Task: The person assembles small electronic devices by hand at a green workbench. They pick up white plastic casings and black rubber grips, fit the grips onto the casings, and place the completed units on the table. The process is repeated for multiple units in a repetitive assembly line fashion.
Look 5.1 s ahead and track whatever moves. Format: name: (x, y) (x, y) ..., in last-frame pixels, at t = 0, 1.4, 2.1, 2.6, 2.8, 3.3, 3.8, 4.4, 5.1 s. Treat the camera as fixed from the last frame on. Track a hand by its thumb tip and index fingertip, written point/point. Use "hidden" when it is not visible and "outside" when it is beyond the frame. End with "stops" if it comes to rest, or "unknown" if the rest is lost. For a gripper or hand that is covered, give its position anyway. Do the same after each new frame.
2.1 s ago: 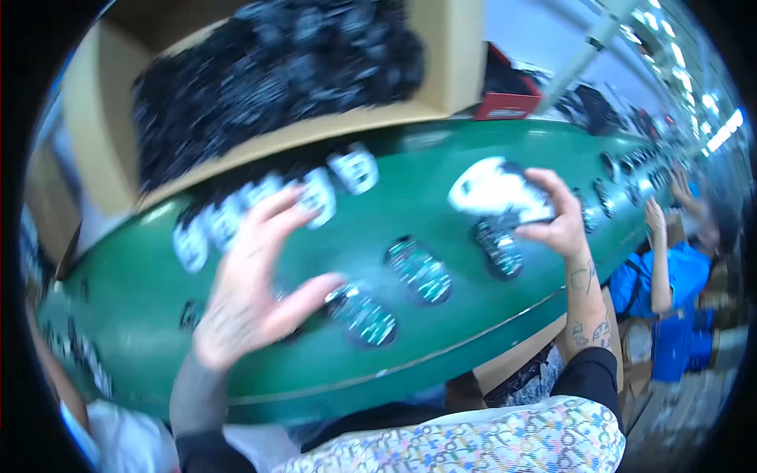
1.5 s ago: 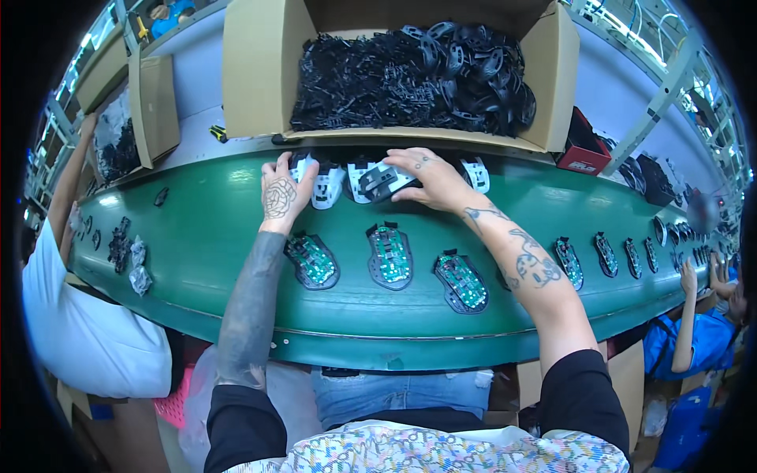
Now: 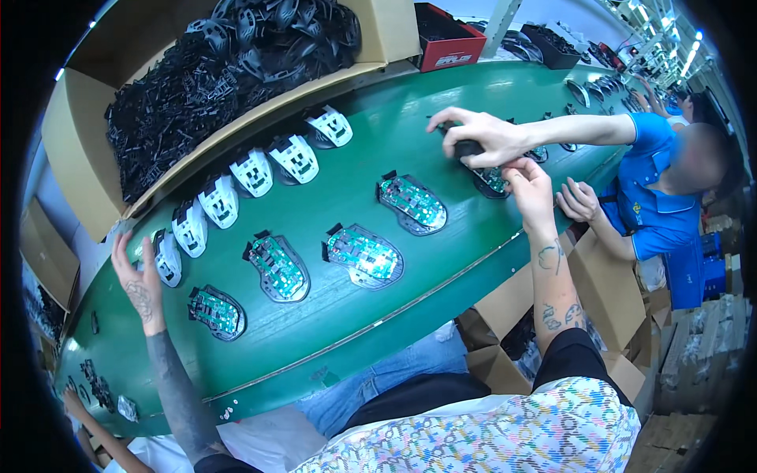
white and black mouse casing: (330, 127) (269, 171) (242, 181) (246, 184) (248, 185) (234, 186) (190, 239) (236, 246) (254, 259)
black curved side grip: hidden (439, 169) (431, 153) (423, 140) (372, 135) (319, 119) (253, 180) (260, 232) (259, 240)
left hand: (144, 241)/(128, 232) (284, 187)/(277, 159) (362, 172)/(358, 138) (285, 180)/(268, 137) (262, 194)/(250, 157) (248, 194)/(230, 166) (155, 245)/(184, 210) (253, 266)/(217, 229) (285, 293)/(245, 234)
right hand: (506, 169)/(504, 163) (399, 133)/(388, 111) (428, 139)/(415, 130) (431, 149)/(431, 134) (374, 125)/(372, 115) (322, 123)/(323, 113) (240, 155)/(237, 168) (280, 204)/(262, 218) (271, 238)/(269, 183)

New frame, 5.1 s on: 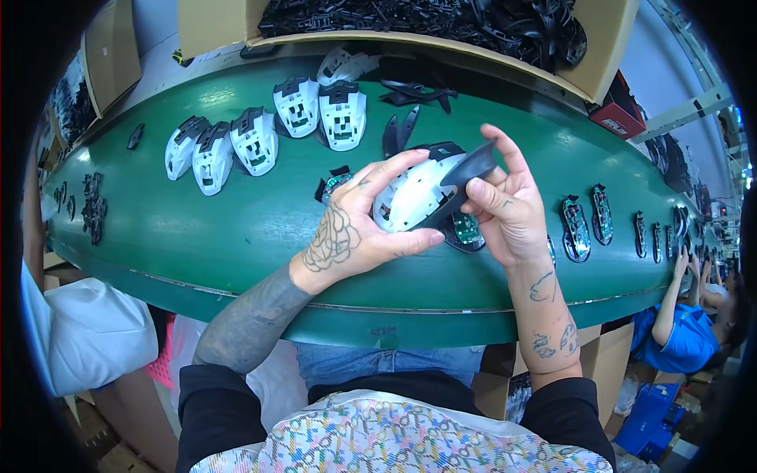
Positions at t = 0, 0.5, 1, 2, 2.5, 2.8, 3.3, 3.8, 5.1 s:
white and black mouse casing: (420, 189) (410, 186) (407, 184) (414, 186) (407, 183) (402, 187) (378, 193) (351, 199) (533, 112)
white and black mouse casing: (342, 116) (342, 116) (342, 116) (342, 116) (342, 116) (342, 116) (342, 116) (342, 116) (353, 105)
black curved side grip: (464, 180) (436, 189) (434, 205) (438, 219) (429, 217) (425, 222) (392, 226) (380, 234) hidden
left hand: (432, 244)/(423, 157) (429, 250)/(418, 153) (408, 240)/(388, 139) (392, 247)/(385, 144) (383, 246)/(380, 142) (378, 249)/(381, 146) (374, 244)/(372, 152) (361, 240)/(356, 152) (374, 133)/(345, 91)
right hand: (471, 185)/(475, 129) (436, 204)/(457, 134) (458, 196)/(461, 123) (457, 229)/(450, 124) (450, 231)/(441, 123) (444, 228)/(443, 121) (413, 237)/(422, 142) (393, 246)/(407, 141) (547, 121)/(556, 103)

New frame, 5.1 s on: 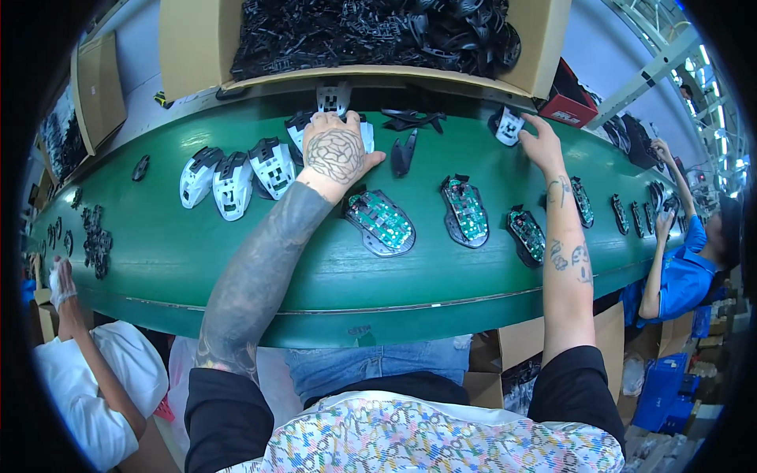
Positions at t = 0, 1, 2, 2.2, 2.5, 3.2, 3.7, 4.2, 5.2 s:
white and black mouse casing: (509, 125) (509, 127) (526, 130) stops
white and black mouse casing: (355, 134) (336, 156) (342, 178) (340, 172) (320, 156) (354, 192) (355, 195) (351, 198) (354, 210)
black curved side grip: (403, 154) (408, 144) (398, 178) (398, 178) (392, 174) (356, 206) (364, 207) (360, 222) (361, 229)
left hand: (377, 158)/(348, 121) (307, 142)/(347, 138) (336, 181)/(348, 153) (332, 174)/(337, 147) (311, 158)/(314, 136) (371, 230)/(355, 164) (369, 240)/(357, 168) (355, 246)/(330, 161) (355, 254)/(332, 170)
right hand: (522, 131)/(528, 115) (421, 159)/(423, 151) (555, 121)/(534, 132) (542, 135)/(555, 154) (413, 195)/(415, 169) (398, 195)/(393, 185) (397, 195)/(390, 183) (394, 216)/(387, 147) (361, 246)/(373, 143)

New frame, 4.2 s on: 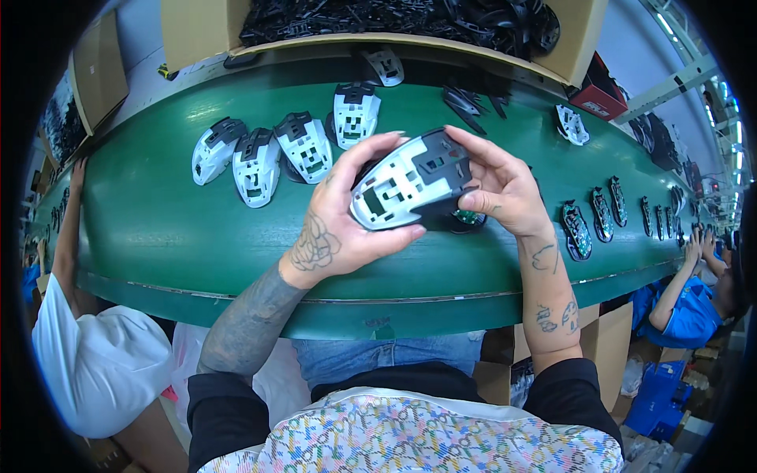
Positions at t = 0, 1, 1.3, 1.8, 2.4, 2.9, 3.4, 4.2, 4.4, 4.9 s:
white and black mouse casing: (409, 180) (417, 193) (457, 149) (518, 144) (571, 143) stops
white and black mouse casing: (383, 66) (383, 66) (383, 66) (383, 66) (383, 66) (398, 66) (402, 97) (336, 135) (346, 128) (376, 166)
white and black mouse casing: (356, 114) (356, 114) (356, 114) (356, 114) (285, 102) (305, 106) stops
white and black mouse casing: (304, 147) (304, 147) (304, 147) (304, 147) (256, 149) (277, 154) stops
white and black mouse casing: (257, 167) (257, 167) (257, 167) (257, 167) (224, 188) (238, 200) stops
black curved side grip: (440, 208) (450, 217) (478, 148) hidden hidden hidden hidden hidden hidden hidden
black curved side grip: (464, 109) (464, 109) (464, 109) (464, 109) (481, 101) (493, 115) (482, 130) (407, 212) (436, 198) (442, 162)
left hand: (414, 232)/(392, 137) (414, 240)/(398, 147) (426, 233)/(399, 149) (381, 173)/(372, 130) (354, 86)/(333, 68) (422, 91)/(396, 68) (354, 87)/(375, 78) (329, 139)/(363, 114) (356, 146)/(357, 119) (389, 197)/(386, 135)
right hand: (458, 202)/(448, 128) (428, 233)/(440, 123) (453, 164)/(472, 109) (514, 108)/(528, 90) (472, 111)/(478, 94) (472, 128)/(483, 118) (466, 140)/(474, 133) (416, 224)/(402, 198) (463, 196)/(467, 183) (479, 167)/(478, 142)

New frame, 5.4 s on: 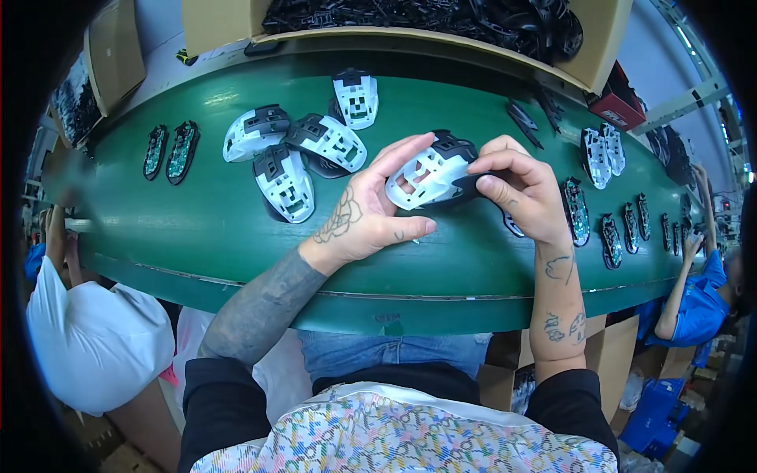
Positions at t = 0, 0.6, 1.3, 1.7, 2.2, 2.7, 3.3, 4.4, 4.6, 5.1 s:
white and black mouse casing: (431, 173) (421, 160) (435, 178) (436, 175) (429, 184) (416, 172) (448, 132) (465, 109) stops
white and black mouse casing: (355, 98) (355, 98) (355, 98) (355, 98) (355, 98) (355, 98) (355, 98) (355, 98) (366, 90) (317, 112)
black curved side grip: (459, 190) (445, 185) (458, 210) (454, 210) (449, 216) (434, 200) (444, 148) hidden hidden hidden
black curved side grip: (524, 123) (524, 123) (524, 123) (524, 123) (524, 123) (524, 123) (524, 123) (522, 105) (524, 103) (521, 119)
left hand: (431, 228)/(430, 140) (428, 221)/(421, 130) (411, 244)/(427, 155) (408, 236)/(408, 134) (410, 243)/(405, 151) (400, 231)/(384, 142) (400, 201)/(386, 157) (334, 113)/(328, 86) (396, 106)/(360, 71) (323, 101)/(323, 91)
right hand: (479, 185)/(470, 170) (461, 182)/(456, 169) (481, 221)/(454, 116) (470, 226)/(455, 115) (471, 224)/(447, 127) (421, 207)/(428, 114) (422, 126)/(469, 104) (512, 116)/(526, 105) (517, 110)/(536, 107) (524, 122)/(534, 122)

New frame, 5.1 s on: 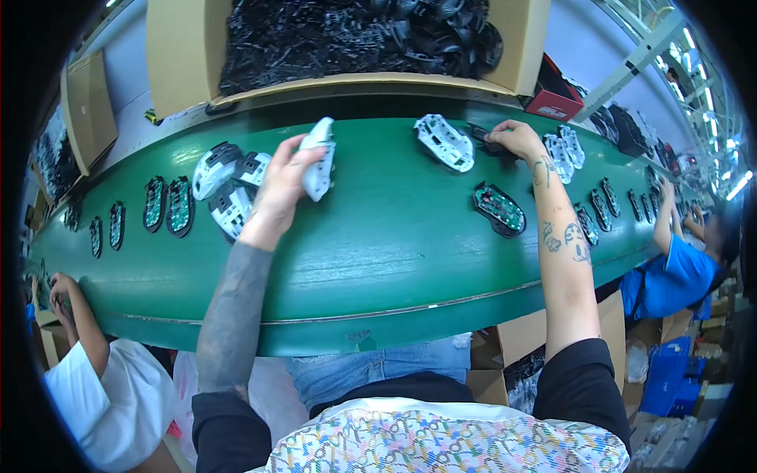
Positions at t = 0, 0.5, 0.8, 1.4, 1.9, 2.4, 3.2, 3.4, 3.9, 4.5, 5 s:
white and black mouse casing: (317, 158) (287, 177) (238, 174) (304, 180) (320, 193) (316, 194) (315, 205) (306, 208) (317, 222) (311, 228) (304, 219)
black curved side grip: (485, 137) (520, 121) (333, 184) (382, 164) (337, 199) (365, 210) (341, 205) (333, 198) (343, 241) (330, 247) (316, 240)
black curved side grip: hidden (522, 157) (347, 247) (331, 258) stops
left hand: (319, 148)/(313, 137) (278, 158)/(307, 146) (223, 168)/(246, 138) (317, 190)/(311, 151) (338, 216)/(320, 165) (348, 235)/(320, 167) (356, 260)/(324, 173) (336, 242)/(318, 172) (330, 277)/(305, 183) (319, 280)/(305, 192) (326, 267)/(301, 179)
right hand: (488, 139)/(497, 137) (523, 129)/(527, 133) (353, 192)/(355, 183) (396, 178)/(397, 155) (365, 217)/(363, 188) (384, 205)/(384, 148) (358, 202)/(374, 154) (357, 200)/(370, 158) (381, 236)/(353, 156) (369, 239)/(344, 167) (326, 234)/(337, 159)

